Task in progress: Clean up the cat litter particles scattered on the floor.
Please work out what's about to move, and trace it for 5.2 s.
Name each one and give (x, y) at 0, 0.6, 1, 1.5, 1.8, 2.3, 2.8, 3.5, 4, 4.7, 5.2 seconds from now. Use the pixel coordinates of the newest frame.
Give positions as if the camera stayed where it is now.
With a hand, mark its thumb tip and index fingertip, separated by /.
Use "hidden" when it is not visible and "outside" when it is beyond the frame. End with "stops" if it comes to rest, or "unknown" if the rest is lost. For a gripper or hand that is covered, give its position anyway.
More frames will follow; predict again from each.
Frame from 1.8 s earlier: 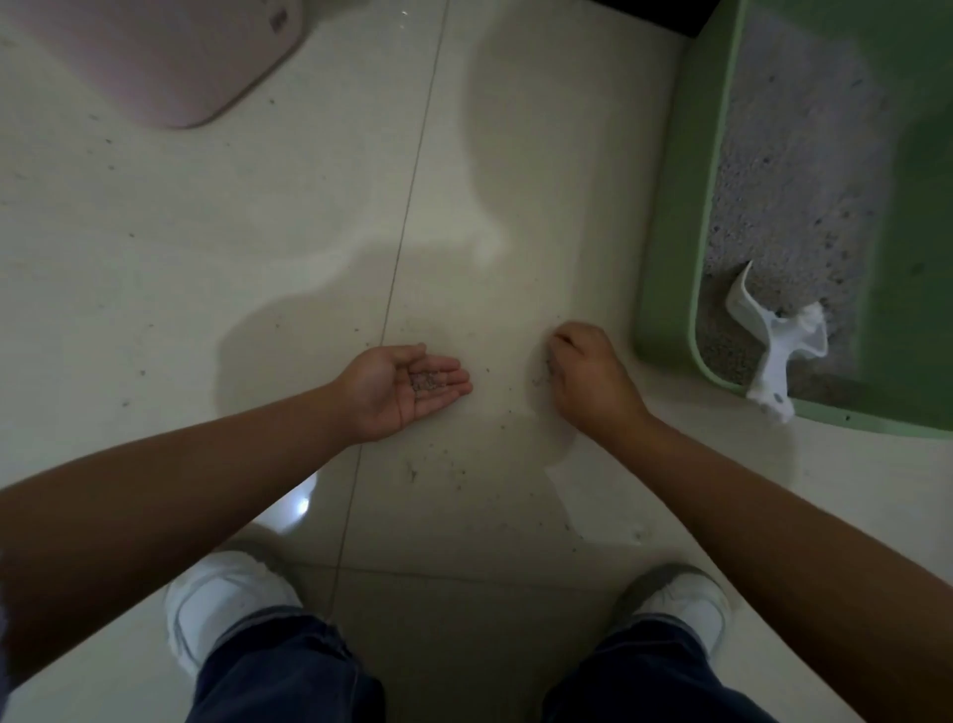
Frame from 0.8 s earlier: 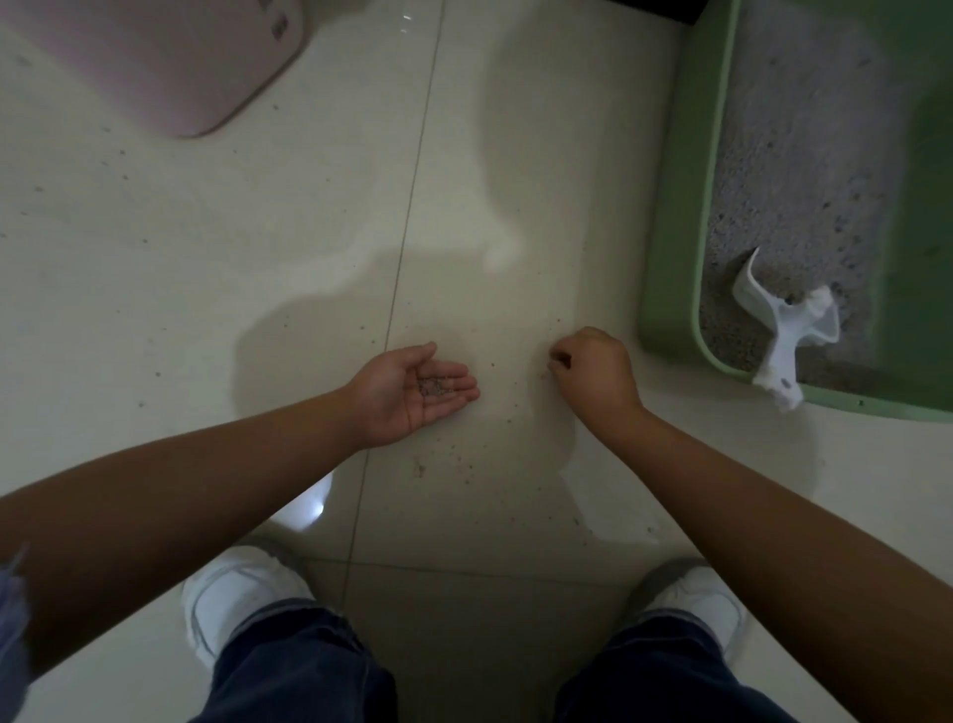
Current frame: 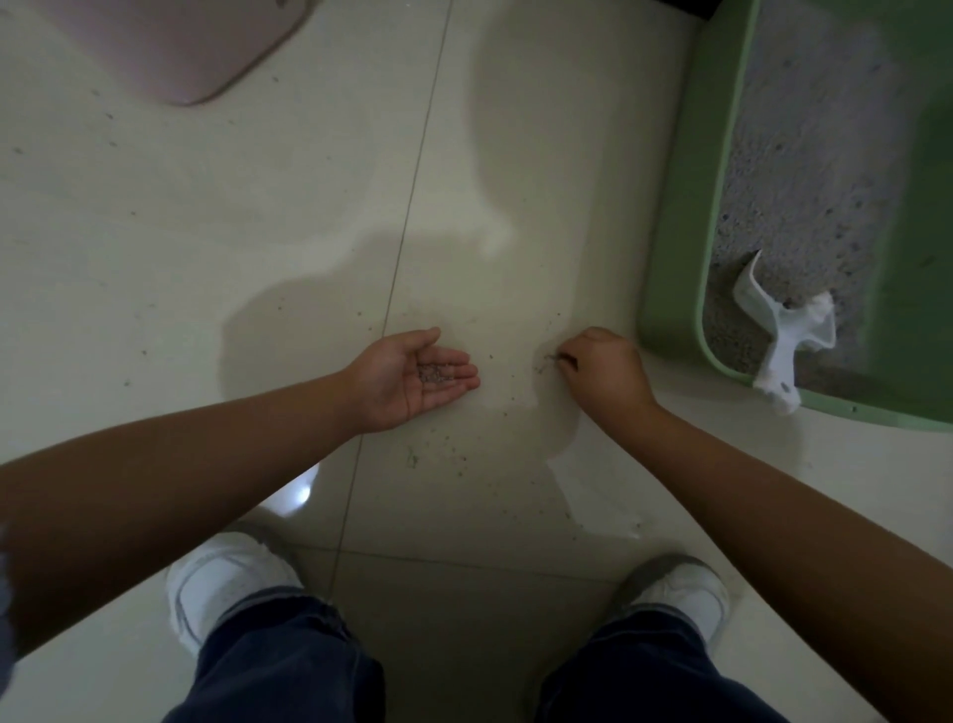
small pile of gray cat litter granules: (435, 374) (432, 377) (430, 378) (433, 377) (430, 375) (433, 377) (431, 378) (429, 376) (428, 377) (428, 378) (424, 396)
left hand: (442, 336)/(471, 367) (427, 321)/(471, 367) (425, 329)/(468, 367) (436, 332)/(474, 369) (436, 331)/(468, 368) (439, 332)/(469, 369) (438, 333)/(468, 372) (438, 332)/(467, 371) (428, 327)/(468, 374) (429, 337)/(467, 373) (428, 359)/(466, 394)
right hand: (563, 349)/(561, 348) (553, 351)/(561, 356) (479, 356)/(470, 355) (544, 364)/(557, 364) (563, 372)/(576, 383) (551, 368)/(562, 380) (574, 382)/(583, 392) (593, 404)/(589, 396) (569, 381)/(580, 381) (562, 362)/(563, 362) (529, 368)/(532, 388)

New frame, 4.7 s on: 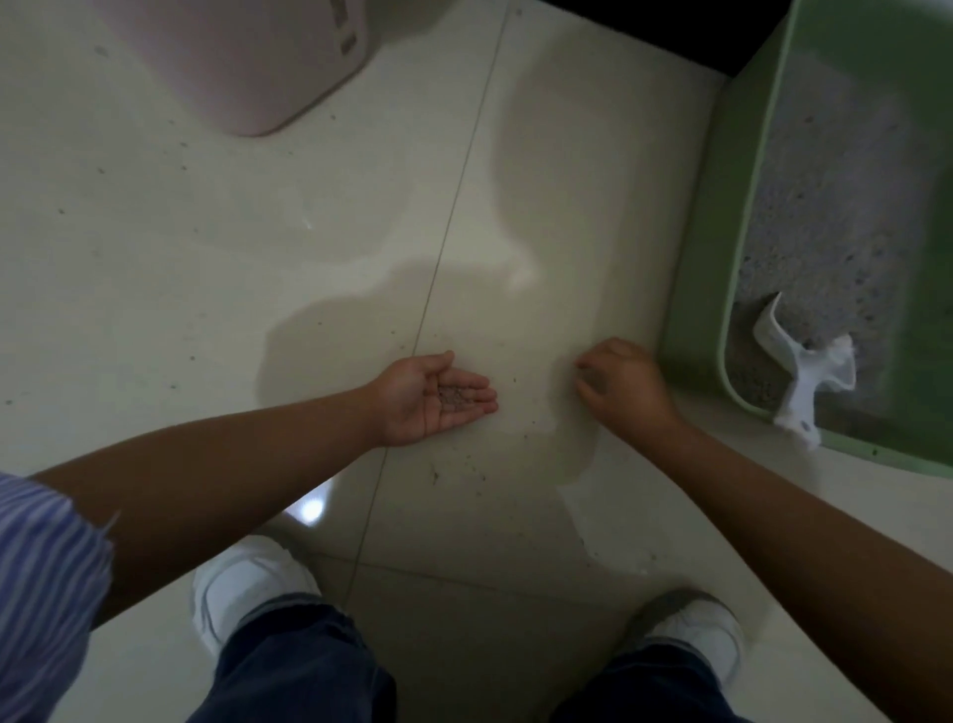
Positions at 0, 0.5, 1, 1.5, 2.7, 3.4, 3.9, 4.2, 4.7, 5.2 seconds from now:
small pile of gray cat litter granules: (454, 398) (450, 414) (466, 414) (461, 411) (467, 398) (463, 397) (468, 398) (466, 388) (469, 392) (466, 399)
left hand: (456, 358)/(493, 395) (454, 379)/(491, 414) (471, 379)/(503, 412) (469, 376)/(499, 408) (466, 367)/(498, 392) (465, 366)/(496, 394) (470, 366)/(499, 393) (466, 355)/(496, 384) (467, 362)/(502, 392) (470, 366)/(505, 395)
right hand: (583, 389)/(584, 389) (551, 393)/(553, 413) (603, 393)/(605, 381) (623, 461)/(611, 439) (614, 385)/(615, 386) (608, 428)/(612, 440) (618, 401)/(610, 402) (608, 402)/(613, 403) (538, 383)/(526, 375) (614, 408)/(622, 411)

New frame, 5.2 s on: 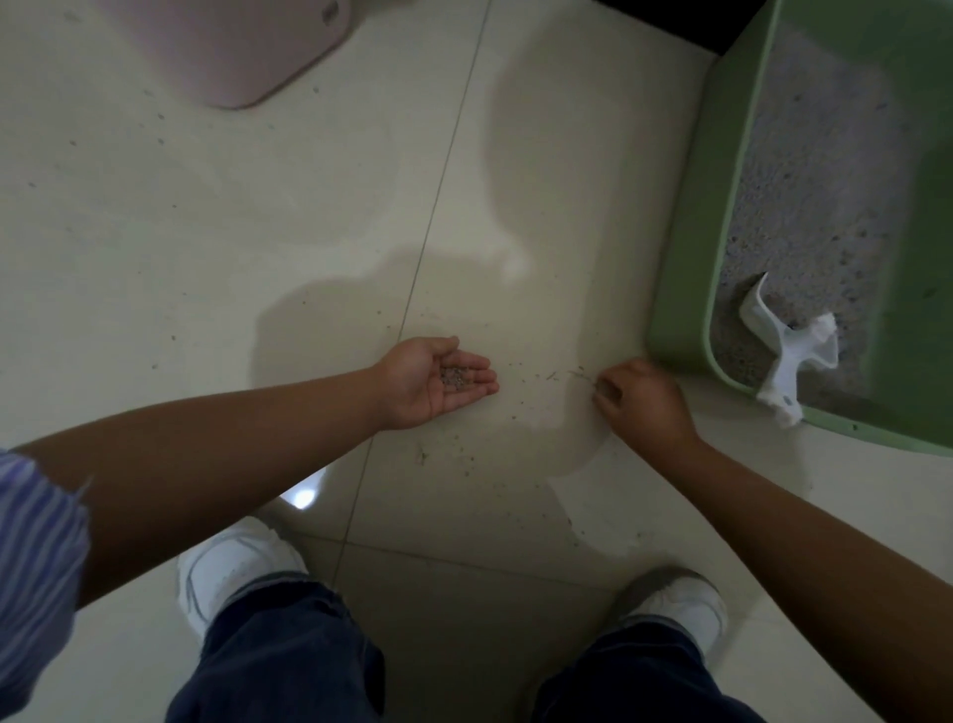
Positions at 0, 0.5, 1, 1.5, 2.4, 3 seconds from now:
small pile of gray cat litter granules: (454, 379) (453, 384) (454, 380) (438, 365) hidden hidden
left hand: (458, 346)/(493, 375) (458, 350)/(488, 380) (455, 344)/(485, 375) (433, 333)/(469, 357) unknown
right hand: (602, 389)/(610, 392) (616, 427)/(615, 424) (605, 451)/(601, 423) (527, 344)/(525, 338) outside unknown

